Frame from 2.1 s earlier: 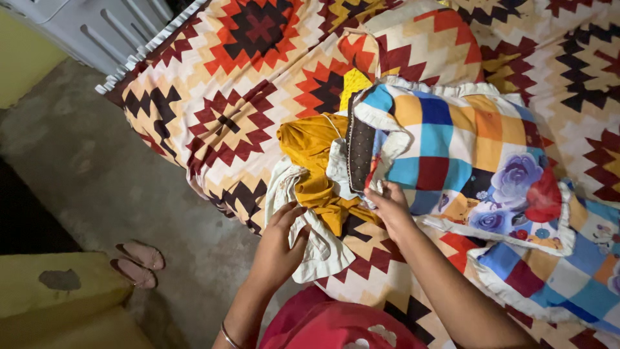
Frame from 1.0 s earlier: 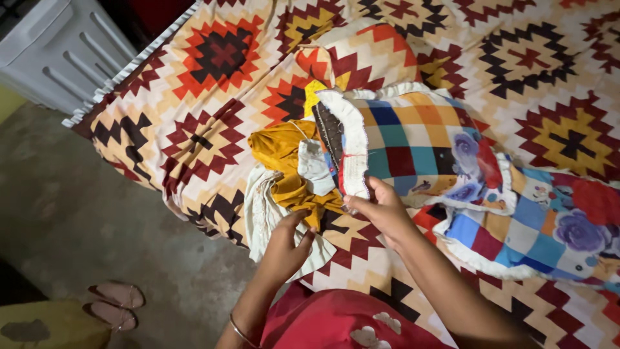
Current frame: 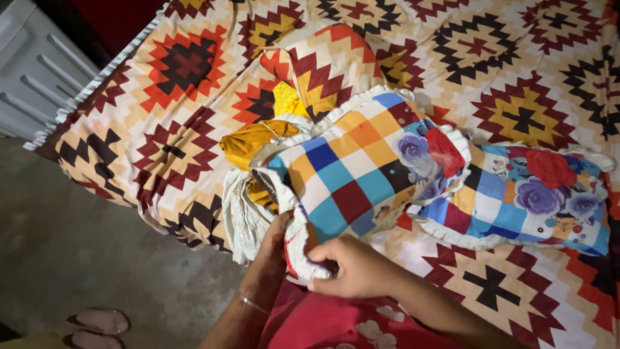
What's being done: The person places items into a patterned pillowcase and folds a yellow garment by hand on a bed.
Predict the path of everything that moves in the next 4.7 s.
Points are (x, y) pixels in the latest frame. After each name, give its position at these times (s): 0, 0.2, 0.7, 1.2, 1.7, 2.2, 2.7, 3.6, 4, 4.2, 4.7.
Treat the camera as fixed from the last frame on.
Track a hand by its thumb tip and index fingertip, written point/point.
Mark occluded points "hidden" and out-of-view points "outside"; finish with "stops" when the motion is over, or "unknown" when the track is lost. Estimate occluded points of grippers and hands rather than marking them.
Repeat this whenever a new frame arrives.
checkered floral pillow with white frill: (360, 173) (365, 168) (365, 164) (363, 165) (362, 164) (361, 169) (341, 193) (341, 191) (346, 191) (349, 179) (353, 183)
left hand: (296, 216)/(306, 216) (303, 214)/(311, 210) (291, 191)/(301, 197) (308, 211)/(329, 211) (302, 212)/(305, 212) (311, 187)/(318, 190) (299, 182)/(304, 190) (306, 169)/(312, 178) (325, 178)/(333, 175) (334, 189)/(343, 183) (329, 193)/(336, 189)
right hand: (312, 288)/(319, 278) (319, 274)/(321, 264) (321, 258)/(325, 253) (317, 272)/(315, 263) (329, 268)/(327, 262) (358, 209)/(349, 204) (327, 214)/(323, 186) (341, 216)/(339, 189) (322, 254)/(346, 181) (332, 245)/(355, 179) (345, 228)/(358, 181)

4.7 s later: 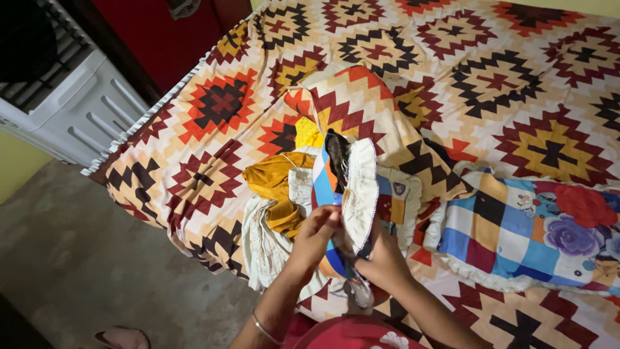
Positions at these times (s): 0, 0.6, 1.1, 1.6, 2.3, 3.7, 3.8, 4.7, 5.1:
checkered floral pillow with white frill: (356, 208) (349, 207) (347, 217) (360, 186) (347, 232) (352, 213) (353, 214) (345, 228) (334, 240)
left hand: (334, 217)/(341, 214) (366, 231)/(320, 222) (318, 234)/(326, 227) (311, 190)/(319, 167) (330, 240)/(342, 220) (284, 273)/(282, 247) (274, 263)/(275, 242) (263, 200)/(275, 198) (258, 218)/(268, 212)
right hand: (348, 252)/(361, 206) (344, 266)/(351, 241) (356, 256)/(357, 231) (412, 269)/(410, 208) (368, 251)/(368, 228) (416, 89)/(403, 112) (435, 74)/(421, 99) (450, 148)/(422, 155) (402, 183)/(407, 157)

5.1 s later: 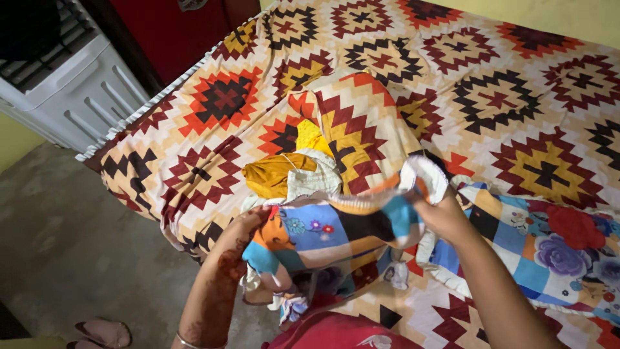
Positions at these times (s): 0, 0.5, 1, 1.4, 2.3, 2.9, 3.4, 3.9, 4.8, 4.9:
checkered floral pillow with white frill: (334, 242) (340, 238) (329, 248) (313, 239) (290, 246) (253, 265) (219, 301) outside outside outside
left hand: (259, 215)/(269, 210) (264, 236)/(260, 224) (318, 269)/(319, 233) (307, 259)/(302, 226) (298, 285)/(277, 242) (219, 322)/(186, 283) outside outside outside outside
right hand: (406, 191)/(412, 166) (395, 192)/(385, 198) (387, 201)/(377, 210) (366, 262)/(365, 203) (341, 260)/(343, 231) (262, 282)/(264, 260) (166, 321)/(151, 298) (85, 334)/(58, 331) (52, 338)/(58, 337) (45, 341)/(52, 340)

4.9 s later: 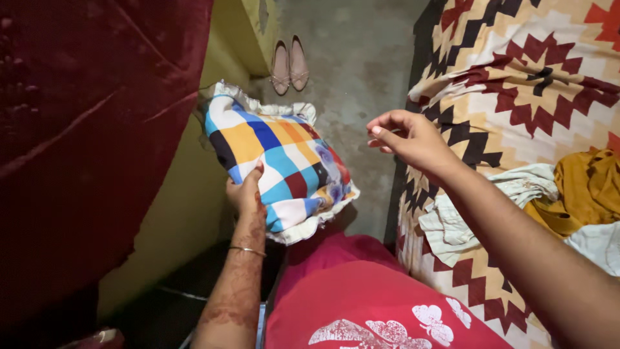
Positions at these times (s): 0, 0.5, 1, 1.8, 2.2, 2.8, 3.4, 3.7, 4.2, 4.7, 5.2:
checkered floral pillow with white frill: (276, 165) (284, 152) (289, 140) (296, 155) stops
left hand: (259, 164)/(248, 166) (264, 144)/(253, 148) (270, 178)/(274, 180) (309, 165)/(315, 162) (399, 186)/(405, 185) (543, 337)/(552, 342) outside outside outside outside outside
right hand: (376, 130)/(371, 129) (340, 130)/(337, 133) (365, 154)/(362, 154) (407, 181)/(401, 180) (483, 239)/(474, 231) outside outside outside outside outside outside

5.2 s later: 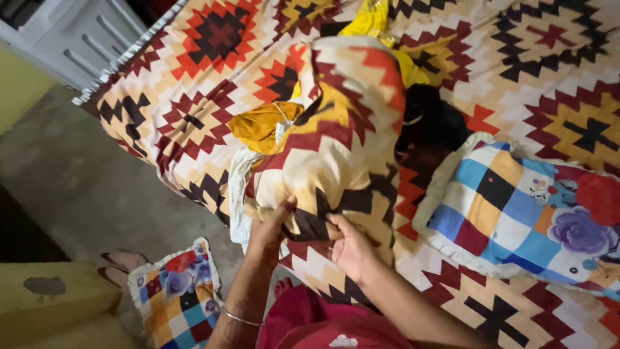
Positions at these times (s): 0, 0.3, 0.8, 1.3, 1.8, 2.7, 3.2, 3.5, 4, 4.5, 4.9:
pillow in red-orange geometric pillowcase: (334, 141) (317, 153) (334, 175) (344, 195) (310, 208) (353, 150) (311, 141) (302, 147) (321, 175) (301, 184) (279, 217)
left hand: (292, 200)/(293, 197) (266, 221)/(257, 190) (300, 293)/(300, 266) (286, 221)/(292, 208) (309, 160)/(301, 156) (276, 147)/(280, 138) (212, 167)/(209, 145) (205, 142)/(181, 120) (218, 173)/(216, 158) (220, 181)/(172, 144) (306, 228)/(290, 193)
right hand: (333, 214)/(320, 213) (320, 233)/(311, 254) (342, 186)/(345, 184) (335, 173)/(330, 159) (297, 225)/(283, 207) (394, 174)/(377, 150) (404, 133)/(413, 107) (391, 168)/(396, 146) (418, 159)/(397, 150) (411, 125)/(387, 121) (357, 136)/(351, 137)

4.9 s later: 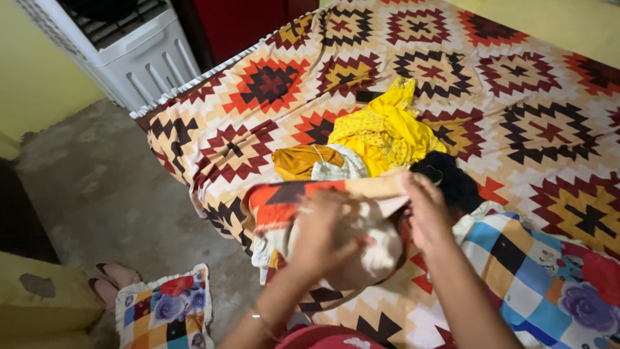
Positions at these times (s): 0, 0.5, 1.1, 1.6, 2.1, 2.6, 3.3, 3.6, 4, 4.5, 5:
pillow in red-orange geometric pillowcase: (329, 233) (318, 230) (308, 217) (321, 211) (331, 192) (326, 184) (238, 172) (190, 195) (144, 214) (96, 267) (112, 303)
left hand: (363, 241)/(355, 207) (346, 254)/(352, 221) (317, 195)/(311, 188) (334, 200)/(328, 185) (287, 236)/(248, 208) (283, 239)/(253, 195) (205, 218)/(158, 192) (153, 231)/(89, 222) (123, 262)/(59, 269) (86, 317)/(26, 335) (68, 327)/(38, 346)
right hand: (410, 174)/(402, 175) (379, 179)/(373, 185) (342, 217)/(344, 225) (364, 221)/(362, 176) (364, 189)/(374, 150) (365, 168)/(369, 137) (310, 161)/(307, 144) (269, 169)/(272, 153) (227, 187)/(225, 183) (167, 232)/(171, 227) (129, 236)/(137, 224)

